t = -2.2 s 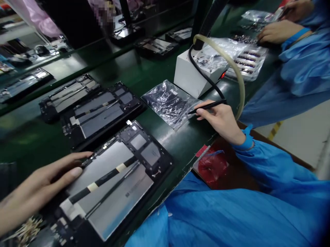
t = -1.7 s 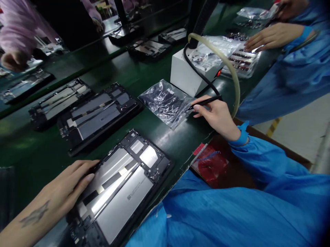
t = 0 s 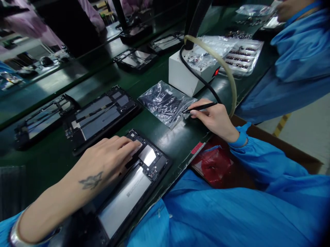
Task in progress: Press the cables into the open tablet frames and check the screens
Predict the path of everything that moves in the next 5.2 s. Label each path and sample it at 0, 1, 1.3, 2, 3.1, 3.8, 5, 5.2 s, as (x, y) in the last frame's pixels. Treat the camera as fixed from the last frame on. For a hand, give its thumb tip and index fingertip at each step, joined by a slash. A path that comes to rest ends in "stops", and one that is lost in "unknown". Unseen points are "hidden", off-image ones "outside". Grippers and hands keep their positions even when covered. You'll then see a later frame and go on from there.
black tweezers: (200, 108) (142, 124) (111, 132) (110, 148) (110, 147) hidden (59, 171) (60, 172)
left hand: (130, 154)/(140, 145) (105, 155)/(106, 149) (105, 170)/(111, 161) (108, 173)/(115, 167) (108, 173)/(116, 165) (98, 174)/(105, 160) outside (41, 212)/(65, 185)

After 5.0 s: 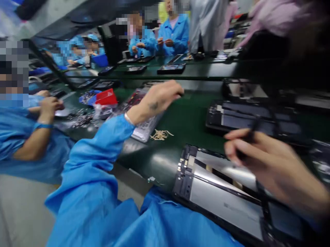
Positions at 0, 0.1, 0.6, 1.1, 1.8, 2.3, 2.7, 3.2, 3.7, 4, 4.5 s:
black tweezers: (249, 137) (249, 138) (247, 142) (233, 152) (250, 151) (255, 154) (246, 156) (251, 165) (277, 143) (276, 142) (294, 139)
thin black flex cable: hidden hidden (228, 152) (228, 151) (227, 149) (234, 149) (234, 154) (235, 163) (249, 139) (240, 134) (245, 129)
open black tablet frame: (244, 90) (244, 90) (244, 90) (244, 90) (244, 90) (251, 99) (255, 104) (257, 108) (261, 110) stops
left hand: (176, 97)/(181, 98) (219, 146)/(223, 142) (232, 144)/(227, 139) (219, 145)/(208, 148) (174, 113)/(172, 114) unknown
right hand: (227, 142)/(219, 145) (225, 136)/(221, 151) (224, 141)/(224, 151) (223, 152)/(221, 159) (229, 150)/(228, 158) (232, 147)/(228, 158) (238, 155)/(225, 157) (236, 161)/(231, 171) (252, 137)/(243, 141) (253, 134)/(242, 137) (257, 131)/(252, 137)

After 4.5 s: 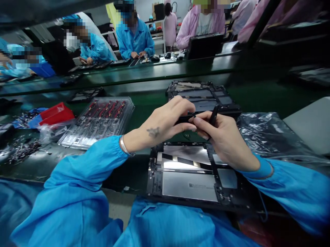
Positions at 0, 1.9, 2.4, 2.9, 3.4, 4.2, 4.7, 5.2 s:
black tweezers: (213, 118) (207, 135) (211, 123) (208, 139) (216, 148) (215, 146) (216, 146) hidden
thin black flex cable: (186, 118) (176, 149) (185, 124) (184, 138) (191, 149) (194, 149) stops
left hand: (197, 125)/(192, 116) (143, 170)/(145, 161) (181, 128)/(178, 131) (177, 140)/(180, 140) (172, 146)/(175, 147) (180, 152)/(184, 151) (179, 152)/(184, 150) (180, 154)/(188, 149)
right hand: (193, 118)/(192, 123) (190, 136)/(191, 138) (193, 123)/(188, 125) (191, 139)/(193, 144) (207, 149)/(206, 154) (206, 149)/(209, 153) (206, 148)/(210, 153) unknown

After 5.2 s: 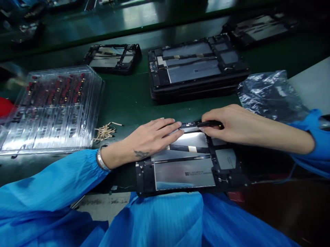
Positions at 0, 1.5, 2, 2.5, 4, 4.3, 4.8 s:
black tablet with open silver back: (188, 156) (187, 158) (205, 143) (238, 116) (266, 91) (217, 118) (214, 118)
black tweezers: hidden (232, 231) hidden hidden outside (282, 143) (276, 140)
thin black flex cable: (191, 131) (202, 137) hidden hidden hidden hidden hidden
left hand: (171, 141)/(181, 132) (196, 126)/(186, 126) (187, 89)/(183, 95) (179, 96)/(162, 117) unknown

